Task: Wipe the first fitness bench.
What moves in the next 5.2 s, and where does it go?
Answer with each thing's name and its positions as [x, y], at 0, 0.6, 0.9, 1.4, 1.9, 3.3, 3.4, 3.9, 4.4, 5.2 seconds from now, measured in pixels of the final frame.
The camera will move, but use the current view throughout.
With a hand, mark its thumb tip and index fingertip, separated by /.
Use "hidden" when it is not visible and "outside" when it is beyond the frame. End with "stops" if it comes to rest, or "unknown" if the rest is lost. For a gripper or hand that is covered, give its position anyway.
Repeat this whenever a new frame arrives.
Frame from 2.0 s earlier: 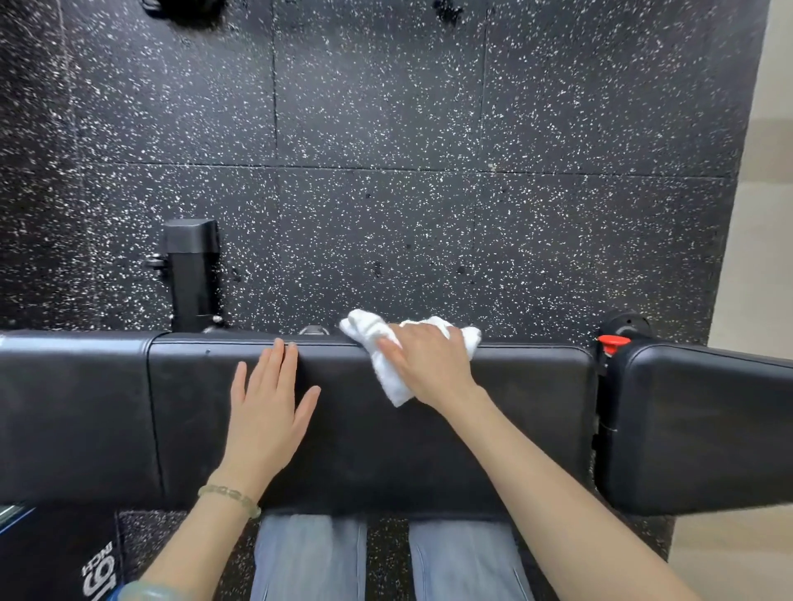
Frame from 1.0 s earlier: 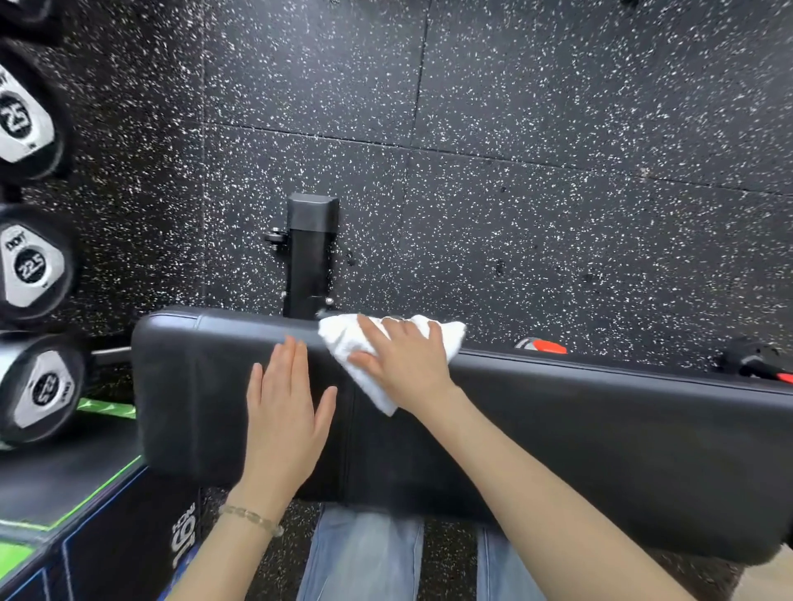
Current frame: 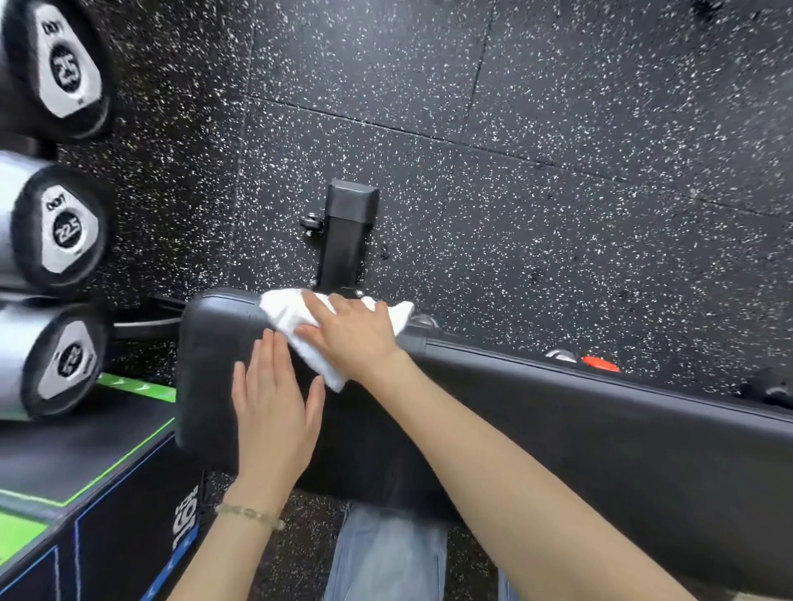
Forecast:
white cleaning cloth: [325, 328] [362, 334] [243, 309] [278, 319] [222, 313] [546, 376] [584, 385] [752, 427] outside outside
left hand: [312, 374]/[274, 338] [297, 371]/[260, 338] [266, 377]/[241, 347] [266, 382]/[242, 349] [236, 396]/[202, 363] [448, 400]/[424, 353] [476, 409]/[452, 360] [605, 446]/[578, 393] [692, 466]/[666, 409] outside
right hand: [300, 328]/[306, 290] [336, 333]/[337, 299] [223, 302]/[209, 278] [260, 311]/[253, 280] [217, 320]/[205, 283] [535, 383]/[523, 349] [578, 391]/[563, 356] [734, 428]/[729, 390] outside outside

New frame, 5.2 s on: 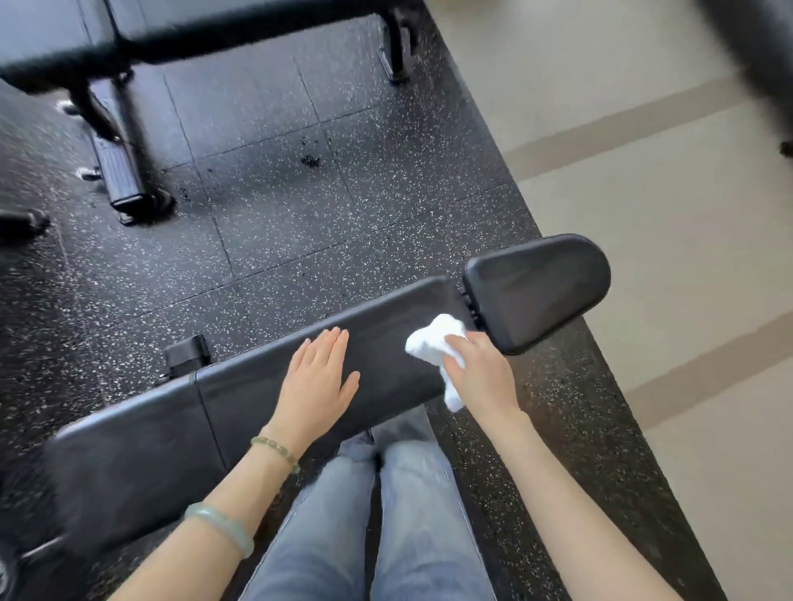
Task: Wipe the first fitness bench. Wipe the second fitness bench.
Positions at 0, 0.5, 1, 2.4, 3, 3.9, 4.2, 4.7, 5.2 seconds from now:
white cleaning cloth: [441, 351] [558, 480] [788, 597] outside outside outside outside outside outside
left hand: [351, 373]/[339, 335] [453, 480]/[442, 392] [682, 580]/[652, 475] outside outside outside outside outside outside
right hand: [451, 353]/[446, 338] [569, 489]/[573, 458] outside outside outside outside outside outside outside

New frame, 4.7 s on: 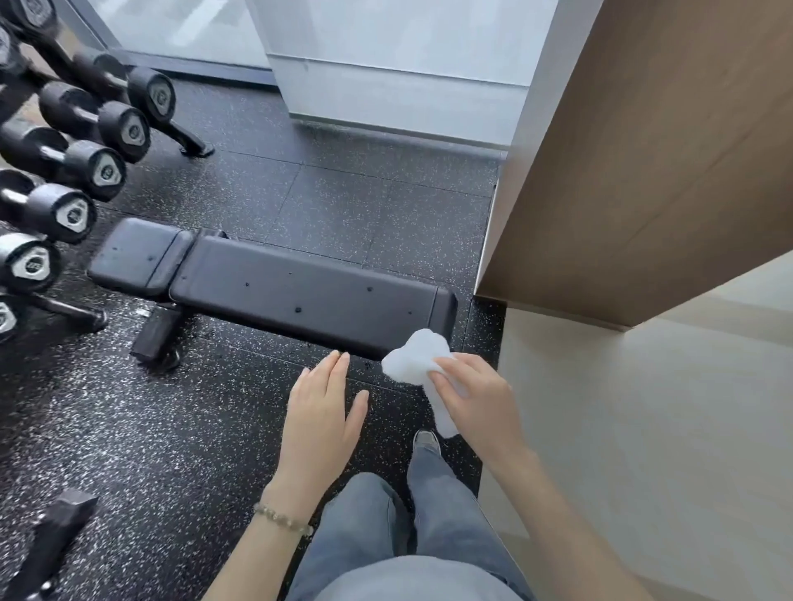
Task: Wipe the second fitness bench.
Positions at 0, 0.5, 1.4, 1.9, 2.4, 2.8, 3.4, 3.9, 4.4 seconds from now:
white cleaning cloth: [425, 371] [384, 328] [362, 332] [400, 328] [408, 330] [414, 341] [425, 312] [429, 311] [418, 345]
left hand: [361, 389]/[343, 362] [329, 336]/[325, 315] [311, 328]/[312, 311] [352, 324]/[349, 303] [360, 327]/[353, 302] stops
right hand: [436, 374]/[433, 369] [390, 334]/[391, 330] [367, 336]/[370, 331] [392, 327]/[402, 330] [395, 326]/[407, 307] [393, 335]/[415, 319] [411, 305]/[418, 293] [416, 304]/[425, 299] [407, 341]/[414, 328]

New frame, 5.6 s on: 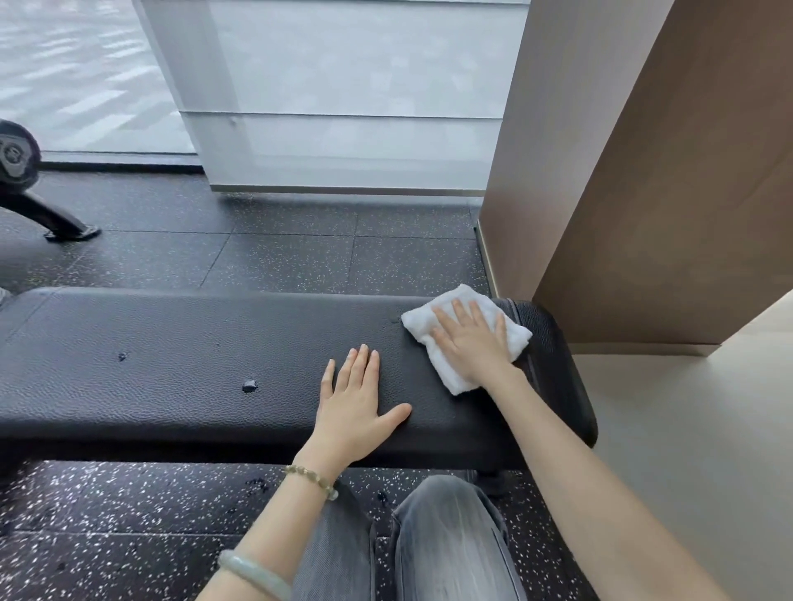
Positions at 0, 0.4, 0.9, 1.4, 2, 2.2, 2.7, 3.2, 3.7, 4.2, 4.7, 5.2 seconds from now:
white cleaning cloth: [465, 335] [464, 389] [433, 325] [409, 388] [384, 337] [383, 396] [357, 318] [442, 359] [329, 356] [438, 382] [291, 382] [245, 397]
left hand: [406, 403]/[372, 342] [404, 399]/[373, 344] [254, 361]/[229, 334] [246, 402]/[226, 340] [243, 421]/[224, 347] [245, 423]/[225, 348] [242, 421]/[225, 347] [243, 421]/[225, 349] [248, 425]/[225, 349] [245, 421]/[227, 347] [233, 440]/[197, 346] [174, 433]/[139, 363]
right hand: [437, 325]/[437, 303] [436, 386]/[433, 358] [406, 313]/[408, 292] [375, 382]/[378, 370] [357, 330]/[359, 306] [348, 400]/[349, 373] [328, 307]/[331, 287] [414, 350]/[417, 326] [300, 354]/[303, 324] [403, 370]/[411, 339] [255, 380]/[260, 350] [199, 406]/[209, 383]

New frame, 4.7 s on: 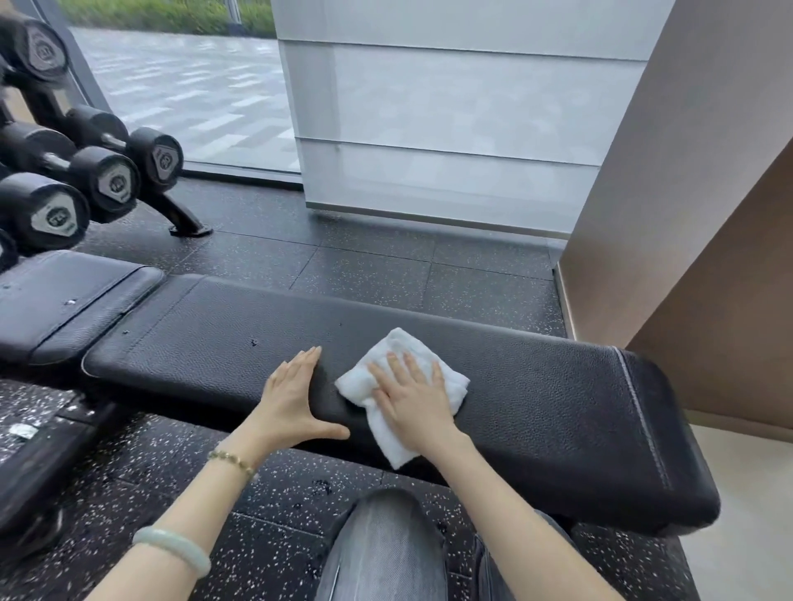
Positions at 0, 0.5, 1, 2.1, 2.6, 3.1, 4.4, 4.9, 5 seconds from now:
white cleaning cloth: [400, 392] [356, 398] [443, 379] [363, 366] [368, 341] [452, 399] [262, 338] [249, 354] [264, 332]
left hand: [348, 435]/[319, 344] [296, 418]/[267, 350] [293, 419]/[267, 351] [295, 419]/[266, 350] [300, 424]/[265, 361] [297, 418]/[264, 362] [177, 379]/[175, 313] [176, 381]/[186, 315] [161, 381]/[188, 314]
right hand: [374, 384]/[372, 357] [322, 398]/[323, 379] [413, 367]/[417, 345] [336, 365]/[334, 343] [343, 341]/[343, 323] [420, 399]/[408, 367] [238, 323]/[259, 307] [228, 338]/[246, 316] [243, 319]/[259, 300]

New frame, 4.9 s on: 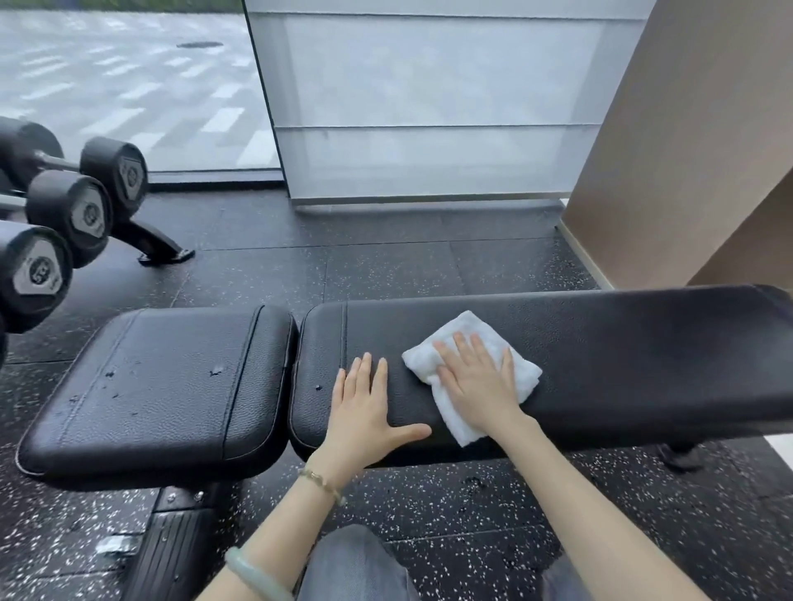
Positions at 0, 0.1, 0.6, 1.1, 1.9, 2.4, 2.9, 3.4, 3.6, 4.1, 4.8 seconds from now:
white cleaning cloth: [471, 373] [463, 347] [542, 317] [556, 378] [381, 362] [351, 372] [350, 389] [390, 320] [464, 318] [353, 323] [469, 400]
left hand: [431, 423]/[380, 350] [432, 427]/[380, 348] [437, 430]/[382, 351] [438, 433]/[382, 352] [306, 452]/[239, 387] [307, 458]/[234, 384] [302, 444]/[236, 384] stops
right hand: [443, 363]/[439, 335] [438, 338]/[434, 315] [520, 306]/[520, 288] [533, 369]/[523, 340] [350, 360]/[342, 337] [311, 381]/[310, 347] [309, 398]/[308, 362] [363, 309]/[360, 294] [439, 307]/[437, 295] [317, 320]/[318, 300] [442, 404]/[431, 383]

